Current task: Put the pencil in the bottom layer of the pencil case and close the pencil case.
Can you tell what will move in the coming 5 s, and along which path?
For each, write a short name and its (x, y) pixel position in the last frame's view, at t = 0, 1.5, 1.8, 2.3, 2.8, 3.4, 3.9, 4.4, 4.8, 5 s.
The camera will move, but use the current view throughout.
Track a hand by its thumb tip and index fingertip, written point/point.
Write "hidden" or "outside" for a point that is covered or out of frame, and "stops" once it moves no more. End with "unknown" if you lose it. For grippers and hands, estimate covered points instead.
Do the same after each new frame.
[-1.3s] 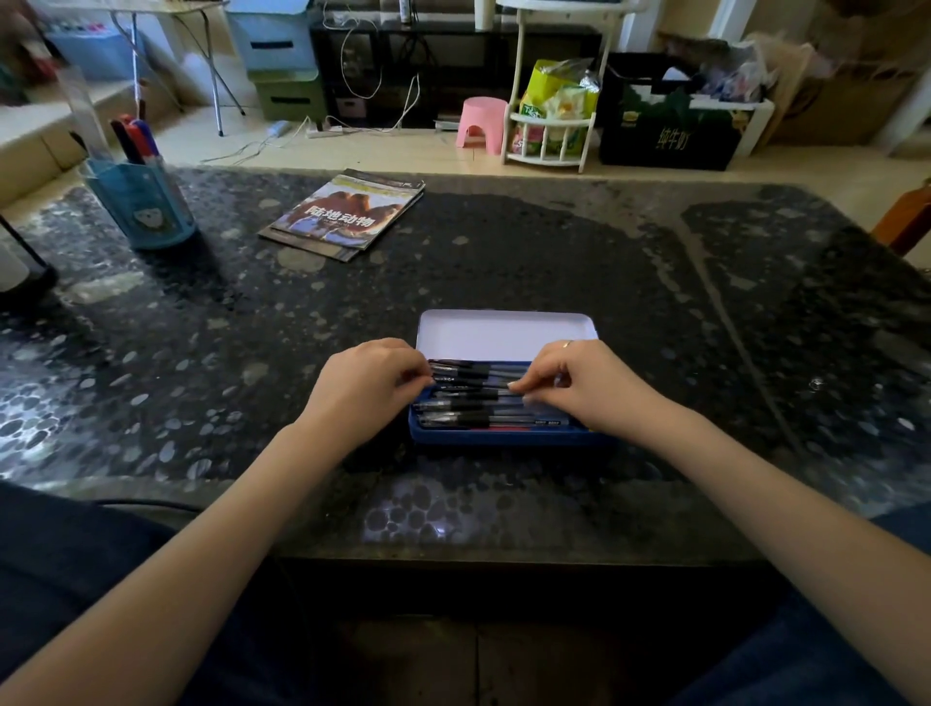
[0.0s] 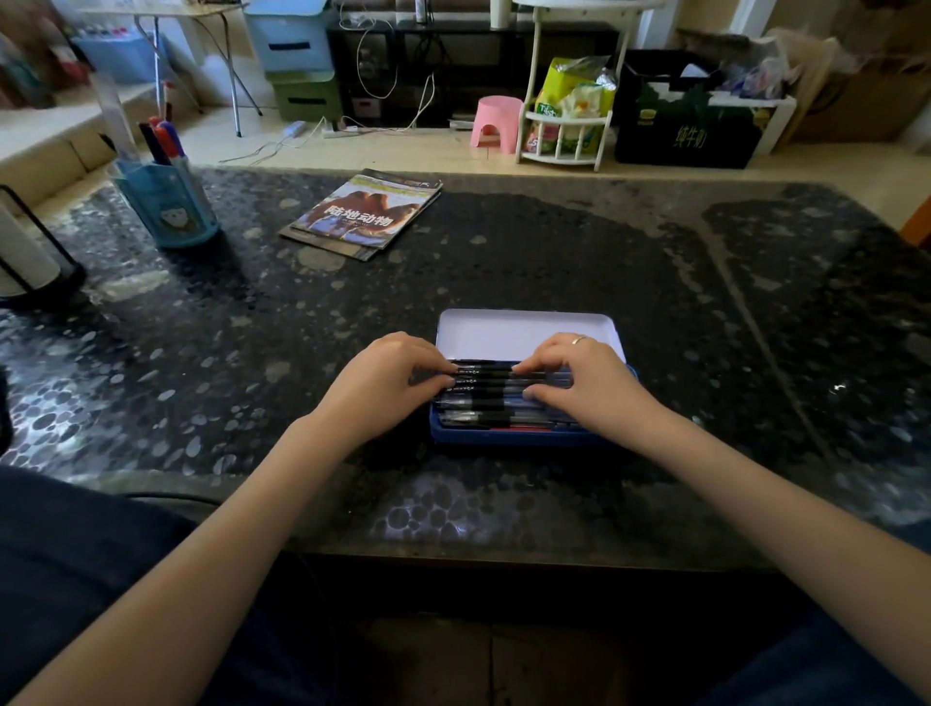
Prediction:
left hand: (449, 378)/(457, 367) (446, 387)/(453, 373) (445, 389)/(452, 372) (447, 388)/(454, 371) (447, 389)/(453, 379) (446, 391)/(451, 386) (455, 397)/(458, 391) (451, 405)/(458, 390) stops
right hand: (524, 389)/(515, 367) (562, 371)/(564, 368) (546, 407)/(547, 390) (548, 395)/(540, 384) (541, 412)/(545, 400) (545, 393)/(546, 389) (544, 405)/(549, 401) (543, 405)/(547, 399) (555, 414)/(551, 414) (562, 423)/(548, 410)

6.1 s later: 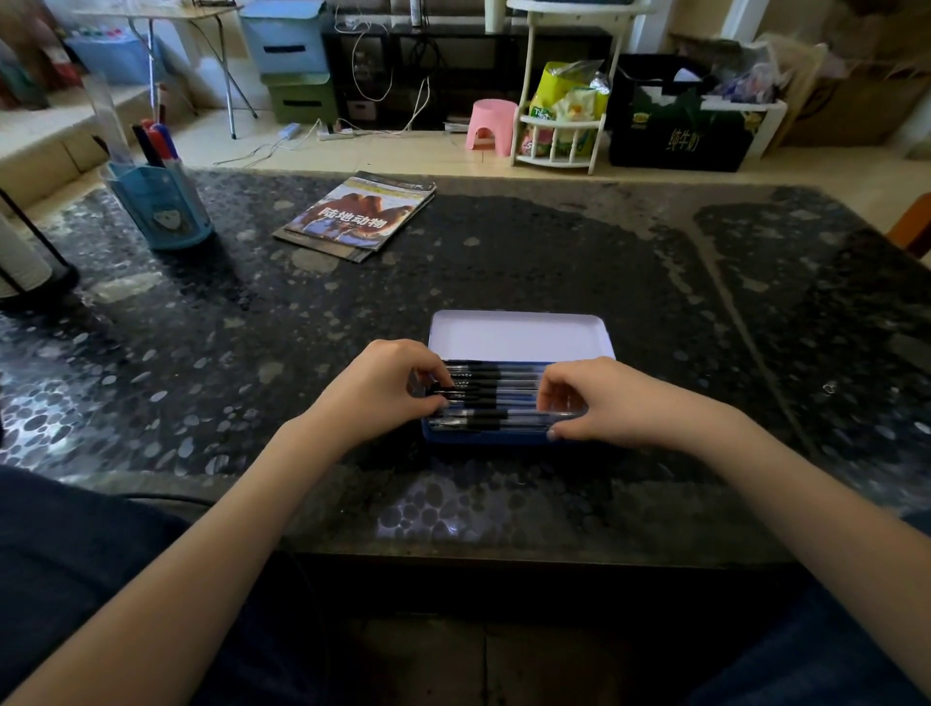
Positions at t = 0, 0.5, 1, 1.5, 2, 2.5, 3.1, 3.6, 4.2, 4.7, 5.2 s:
left hand: (442, 404)/(451, 390) (443, 402)/(450, 389) (442, 401)/(450, 389) (439, 401)/(449, 389) (452, 414)/(451, 406) (444, 418)/(446, 406) (438, 422)/(440, 404) (441, 422)/(442, 415) stops
right hand: (541, 434)/(540, 409) (537, 411)/(534, 406) (533, 415)/(532, 405) (528, 409)/(524, 406) (524, 410)/(517, 408) (529, 420)/(531, 420) (542, 418)/(545, 412) (538, 426)/(541, 415) (533, 431)/(543, 426) (524, 429)/(544, 427) (523, 426)/(545, 418)

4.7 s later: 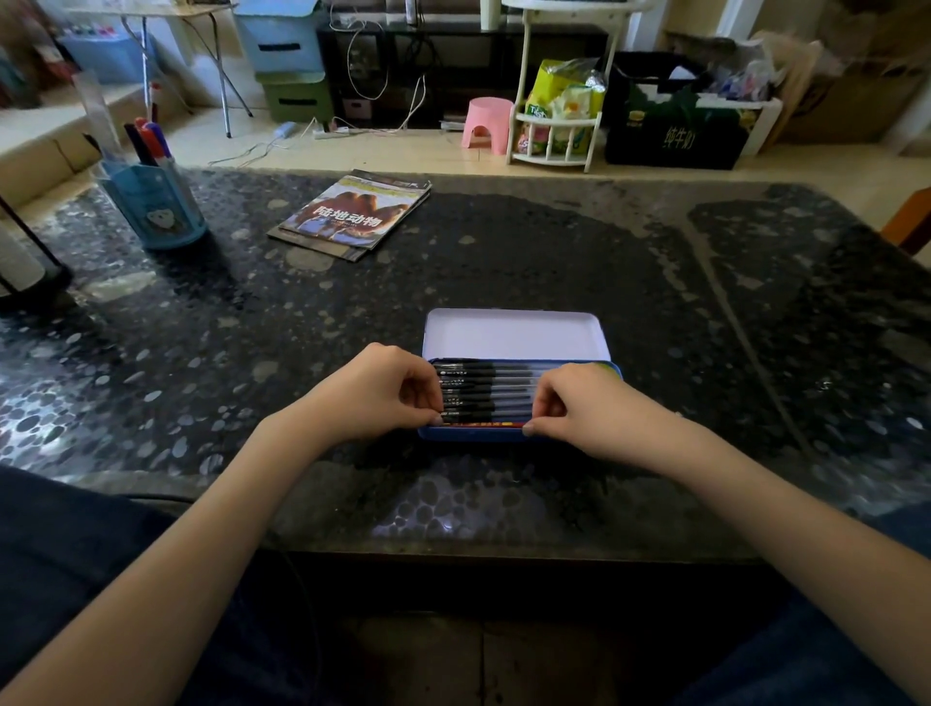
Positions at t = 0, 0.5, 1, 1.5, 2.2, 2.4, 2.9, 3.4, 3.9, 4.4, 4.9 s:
left hand: (438, 422)/(440, 414) (438, 420)/(441, 414) (434, 420)/(438, 415) (433, 419)/(437, 412) (435, 396)/(432, 393) (420, 382)/(420, 380) (425, 364)/(418, 371) (436, 448)/(420, 371) (434, 324)/(415, 327) (464, 361)/(458, 339) (501, 385)/(497, 338)
right hand: (518, 427)/(538, 424) (518, 424)/(540, 415) (542, 427)/(556, 415) (527, 424)/(544, 416) (572, 343)/(556, 341) (595, 376)/(596, 357) (588, 351)/(613, 331) (594, 303)/(601, 305) (579, 299)/(566, 327) (545, 352)/(555, 359) (498, 379)/(506, 339)

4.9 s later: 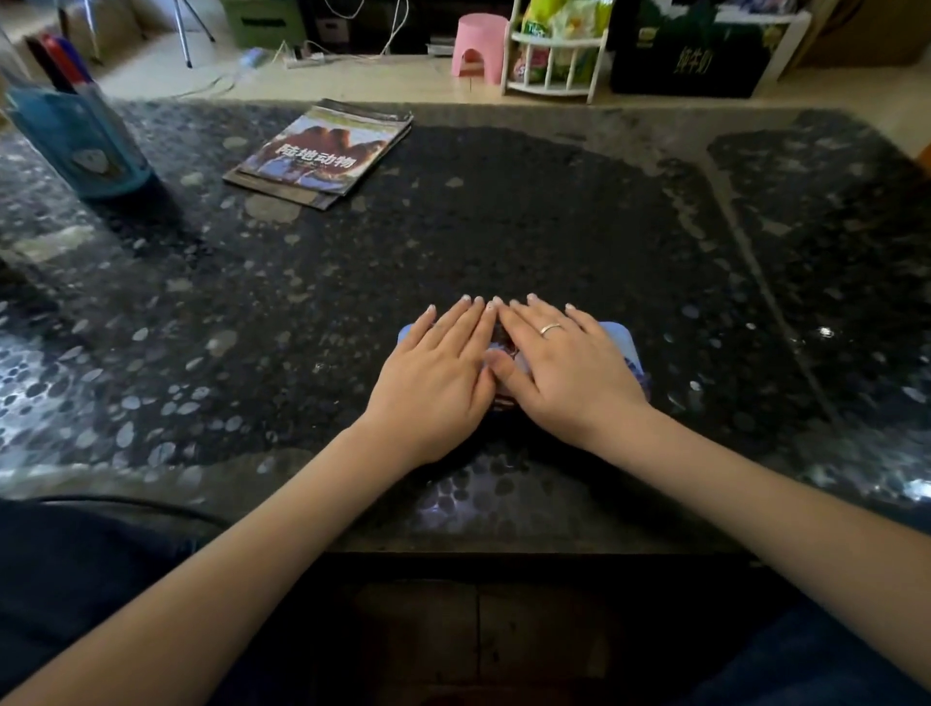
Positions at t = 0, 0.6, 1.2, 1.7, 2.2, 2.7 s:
blue tin pencil case: (522, 371) (516, 361) (503, 352) (304, 277) (141, 212) (139, 204)
left hand: (491, 357)/(487, 300) (497, 393)/(473, 302) (484, 395)/(474, 300) (300, 318)/(269, 252) (135, 259)/(118, 204) (151, 256)/(129, 197)
right hand: (488, 349)/(498, 300) (525, 364)/(528, 302) (524, 380)/(500, 319) (338, 292)/(294, 260) (188, 224)/(140, 202) (223, 248)/(171, 205)

